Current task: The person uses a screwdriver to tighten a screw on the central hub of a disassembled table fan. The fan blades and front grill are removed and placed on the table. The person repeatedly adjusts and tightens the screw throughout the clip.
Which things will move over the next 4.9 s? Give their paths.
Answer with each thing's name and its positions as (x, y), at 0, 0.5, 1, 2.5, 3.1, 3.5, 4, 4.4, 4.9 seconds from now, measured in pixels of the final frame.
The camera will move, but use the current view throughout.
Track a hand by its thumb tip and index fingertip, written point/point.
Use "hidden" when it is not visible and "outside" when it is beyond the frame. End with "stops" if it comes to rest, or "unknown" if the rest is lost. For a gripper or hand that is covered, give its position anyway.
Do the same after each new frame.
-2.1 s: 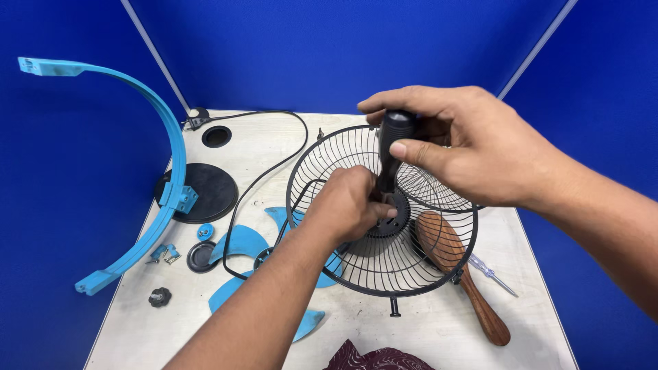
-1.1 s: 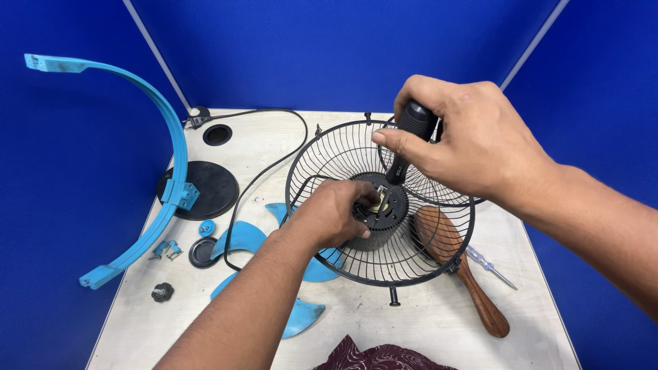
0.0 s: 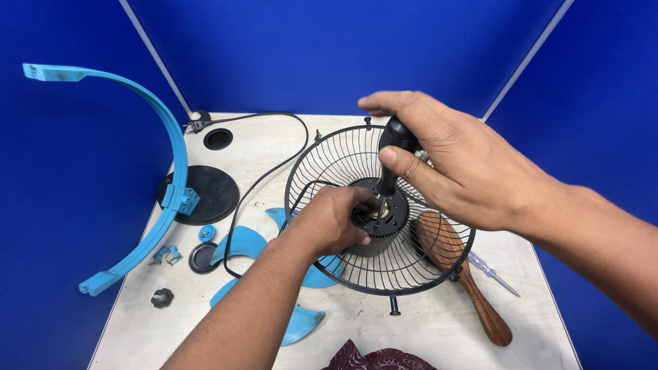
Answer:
black-handled screwdriver: (390, 173) (394, 169) (386, 172) (395, 172) (381, 175) (390, 175) (393, 173) (398, 174) (416, 167)
left hand: (367, 243)/(375, 205) (366, 245)/(374, 207) (366, 243)/(374, 206) (380, 237)/(374, 217) (385, 231)/(375, 230) (381, 234)/(372, 229) (377, 235)/(371, 230) (380, 236)/(372, 231) (381, 252)/(378, 218)
right hand: (372, 151)/(371, 102) (380, 138)/(376, 111) (367, 161)/(382, 125) (375, 147)/(397, 123) (373, 182)/(394, 153) (386, 166)/(393, 125) (389, 188)/(371, 155) (388, 182)/(385, 148) (410, 170)/(406, 132)

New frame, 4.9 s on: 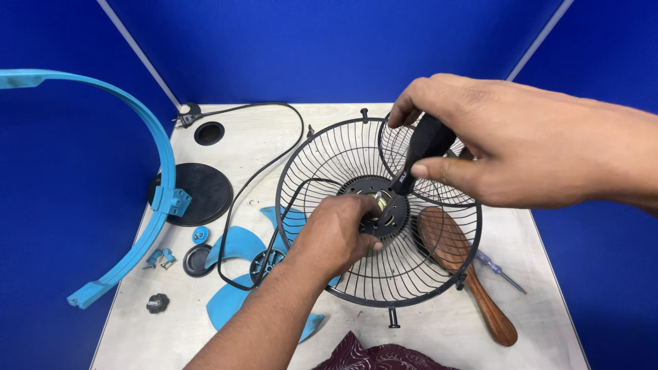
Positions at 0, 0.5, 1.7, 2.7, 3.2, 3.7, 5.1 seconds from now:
black-handled screwdriver: (414, 164) (410, 157) (400, 170) (407, 164) (392, 166) (396, 180) (473, 115)
left hand: (381, 251)/(377, 215) (379, 247)/(376, 207) (380, 245)/(375, 206) (381, 236)/(375, 213) (379, 238)/(377, 211) (381, 236)/(370, 210) (192, 238)/(186, 235)
right hand: (408, 169)/(403, 125) (388, 163)/(390, 108) (386, 158)/(410, 130) (398, 152)/(443, 124) (393, 186)/(387, 147) (391, 164)/(410, 132) (520, 68)/(521, 66)

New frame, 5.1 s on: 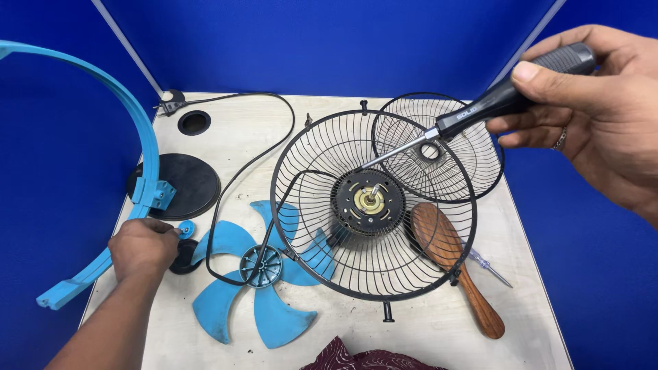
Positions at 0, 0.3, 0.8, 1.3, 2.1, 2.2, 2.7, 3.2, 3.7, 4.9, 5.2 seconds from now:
black-handled screwdriver: (478, 113) (477, 118) (480, 122) (497, 127) (535, 187) (495, 196) (471, 195) (410, 176) (413, 172) (467, 154) (462, 152)
left hand: (177, 234)/(171, 231) (185, 236)/(178, 230) (173, 233)/(166, 235) (187, 206)/(183, 208) (355, 141)/(350, 163) (374, 140)/(370, 163) (329, 132)/(327, 146) (295, 166)/(305, 173) (291, 146)/(315, 166) (323, 187)/(336, 195) (321, 184)/(340, 193)
right hand: (530, 67)/(529, 65) (522, 76)/(525, 70) (531, 82)/(532, 78) (557, 85)/(548, 96) (464, 126)/(455, 125) (413, 144)/(406, 139) (386, 153)/(390, 152) (401, 188)/(402, 183) (398, 184)/(403, 181) (436, 164)/(441, 162) (435, 162)/(442, 159)

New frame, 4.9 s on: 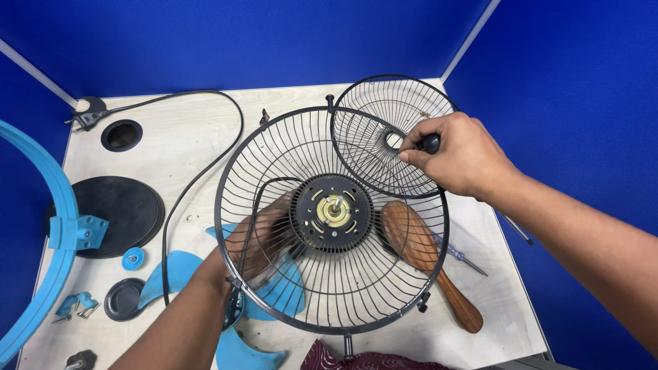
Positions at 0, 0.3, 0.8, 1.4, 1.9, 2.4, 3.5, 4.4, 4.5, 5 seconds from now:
black-handled screwdriver: (432, 145) (427, 143) (475, 194) (474, 263) (412, 251) (408, 242) (416, 241) (465, 199) (492, 184) (381, 164)
wooden brush: (427, 259) (427, 259) (427, 259) (427, 259) (433, 257) (428, 236) stops
left hand: (286, 194)/(304, 199) (284, 192)/(308, 196) (269, 193)/(306, 197) (258, 146)/(264, 162) (254, 156)/(257, 169) (260, 148)/(260, 161) (253, 164)/(252, 178) (265, 160)/(262, 174) (264, 159)/(260, 172) (244, 170)/(227, 160)
right hand: (402, 158)/(407, 155) (401, 156)/(407, 152) (414, 143)/(416, 140) (437, 213)/(432, 216) (370, 204)/(353, 192) (360, 209)/(345, 202) (360, 220)/(340, 203) (420, 144)/(425, 150) (441, 125)/(445, 127) (348, 184)/(355, 178)

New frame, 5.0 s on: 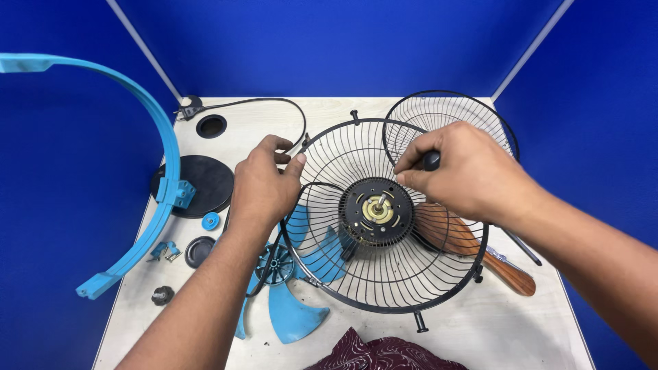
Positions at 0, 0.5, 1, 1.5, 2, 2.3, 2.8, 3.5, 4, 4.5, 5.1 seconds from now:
black-handled screwdriver: (432, 161) (466, 203) (454, 196) (465, 204) (469, 109) (467, 88) (471, 98) (465, 93) (462, 98) (462, 101) (423, 125)
left hand: (300, 159)/(285, 150) (300, 184)/(289, 183) (298, 187)/(293, 187) (300, 186)/(294, 187) (334, 211)/(328, 196) (354, 231)/(348, 200) (352, 229)/(356, 208) (342, 237)/(355, 201) (342, 233)/(351, 203) (344, 234)/(350, 206) (344, 239)/(354, 209)
right hand: (398, 178)/(404, 174) (365, 210)/(359, 204) (362, 211)/(357, 202) (357, 215)/(353, 198) (460, 51)/(454, 20) (491, 3)/(507, 8) (494, 23)/outside (490, 19)/outside (491, 23)/(497, 5) (488, 27)/(495, 5) (436, 69)/(442, 62)

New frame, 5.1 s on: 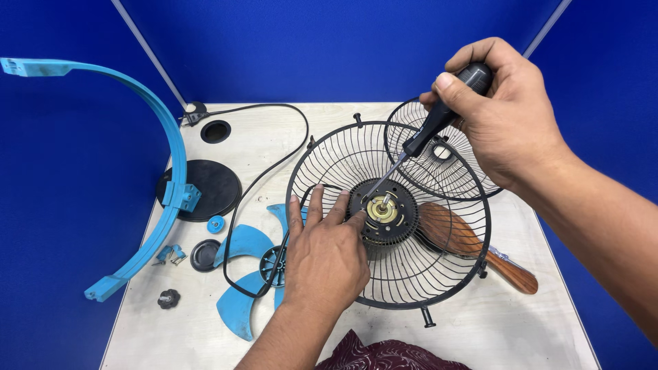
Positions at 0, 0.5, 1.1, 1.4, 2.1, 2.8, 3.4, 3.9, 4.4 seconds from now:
black-handled screwdriver: (429, 129) (427, 136) (414, 137) (407, 140) (411, 139) (411, 141) stops
right hand: (441, 77)/(447, 70) (436, 83)/(443, 74) (415, 90)/(424, 81) (406, 93)/(417, 83) (414, 93)/(423, 83) (412, 95)/(423, 87) stops

